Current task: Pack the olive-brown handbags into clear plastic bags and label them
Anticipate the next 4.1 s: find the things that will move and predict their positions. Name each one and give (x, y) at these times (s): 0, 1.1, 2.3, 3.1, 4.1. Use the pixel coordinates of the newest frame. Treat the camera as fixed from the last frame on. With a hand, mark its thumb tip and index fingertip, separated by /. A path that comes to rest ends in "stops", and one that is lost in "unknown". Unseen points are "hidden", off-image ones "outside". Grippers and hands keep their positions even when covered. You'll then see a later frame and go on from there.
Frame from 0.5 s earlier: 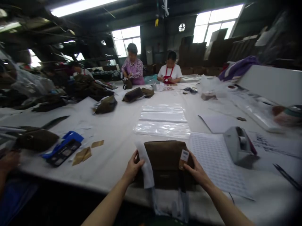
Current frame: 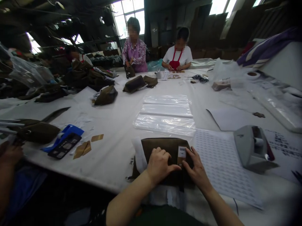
olive-brown handbag with tag: (164, 161) (166, 163) (164, 160) (163, 148) (163, 148)
clear plastic bag: (165, 124) (165, 124) (165, 124) (164, 124) (164, 114)
left hand: (180, 169)/(170, 161) (146, 160)/(143, 148) (156, 149)/(157, 137) (152, 121)/(150, 122) (154, 102)/(150, 101)
right hand: (185, 161)/(187, 149) (178, 161)/(184, 147) (168, 150)/(164, 139) (177, 126)/(176, 128) (185, 106)/(189, 106)

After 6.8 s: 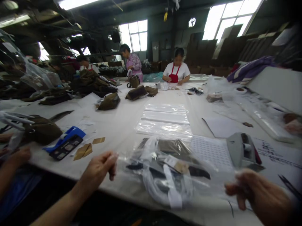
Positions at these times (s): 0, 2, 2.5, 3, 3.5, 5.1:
olive-brown handbag with tag: (166, 162) (162, 140) (163, 124) (160, 142) (161, 139) (161, 139)
clear plastic bag: (169, 173) (163, 131) (163, 116) (161, 154) (160, 151) (160, 151)
sheet of label stickers: (211, 156) (211, 156) (211, 156) (211, 156) (211, 168) (215, 164)
left hand: (117, 155)/(113, 170) (118, 110)/(125, 102) (128, 94)/(130, 100) (136, 149)/(136, 158) (175, 147)/(177, 150) (214, 145)/(218, 139)

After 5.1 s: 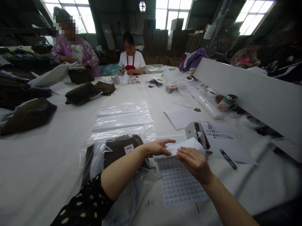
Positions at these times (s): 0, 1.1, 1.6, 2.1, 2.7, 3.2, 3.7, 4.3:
olive-brown handbag with tag: (115, 158) (115, 158) (115, 158) (115, 167) (116, 165) (113, 164) (108, 166) (102, 175)
clear plastic bag: (118, 176) (118, 176) (118, 176) (119, 187) (120, 178) (116, 178) (112, 180) (103, 191)
sheet of label stickers: (178, 166) (167, 164) (153, 168) (133, 174) hidden hidden hidden hidden
left hand: (173, 156)/(176, 143) (166, 164)/(168, 148) unknown

